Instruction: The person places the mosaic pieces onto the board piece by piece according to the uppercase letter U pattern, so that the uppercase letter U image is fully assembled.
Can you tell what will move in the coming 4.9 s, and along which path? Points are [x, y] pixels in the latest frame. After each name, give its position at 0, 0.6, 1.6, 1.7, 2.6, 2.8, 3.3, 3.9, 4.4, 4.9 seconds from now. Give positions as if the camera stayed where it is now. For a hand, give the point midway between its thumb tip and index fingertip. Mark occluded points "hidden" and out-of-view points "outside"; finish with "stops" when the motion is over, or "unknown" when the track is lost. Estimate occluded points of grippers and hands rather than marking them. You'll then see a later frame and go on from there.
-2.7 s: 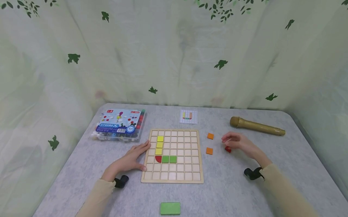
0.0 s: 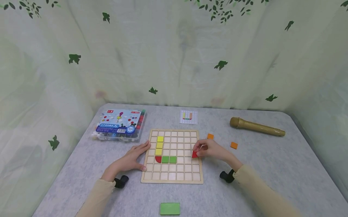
red quarter-circle tile: [195, 155] [180, 159] stops
orange square tile: [234, 145] [234, 145] [234, 145] [234, 145] [234, 145] [234, 145] [234, 145] [233, 146] [220, 144] [195, 148]
right hand: [190, 152] [176, 157] [182, 153] [187, 151] [228, 141] [229, 142] [229, 145] [228, 143] [214, 142] [190, 145]

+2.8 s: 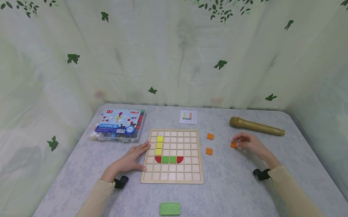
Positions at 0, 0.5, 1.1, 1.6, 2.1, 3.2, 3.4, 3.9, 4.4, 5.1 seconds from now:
orange square tile: [234, 145] [234, 145] [233, 145] [220, 144] [195, 148] [181, 153] stops
right hand: [229, 141] [229, 145] [228, 143] [214, 142] [190, 145] [175, 150] [176, 150] [191, 142] [205, 144] [204, 151]

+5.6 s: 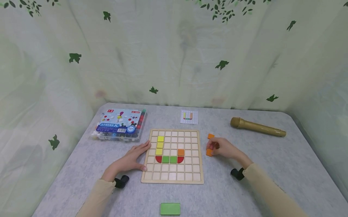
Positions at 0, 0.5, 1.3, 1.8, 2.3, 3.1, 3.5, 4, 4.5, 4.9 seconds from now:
orange square tile: [209, 152] [206, 147] [186, 143] [181, 145] stops
orange square tile: [211, 136] [211, 136] [211, 136] [211, 136] [211, 136] [211, 136] [211, 136] [211, 137] [208, 138] [197, 137]
right hand: [205, 150] [200, 143] [181, 140] [175, 143] [176, 143] [200, 131] [205, 132] [206, 136] [202, 134] [191, 133]

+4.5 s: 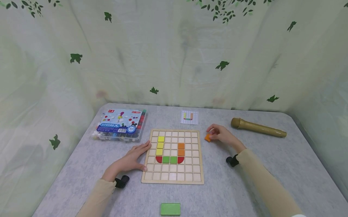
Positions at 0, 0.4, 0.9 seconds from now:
orange square tile: [208, 138] [197, 137] [184, 138]
right hand: [203, 134] [191, 133] [179, 135]

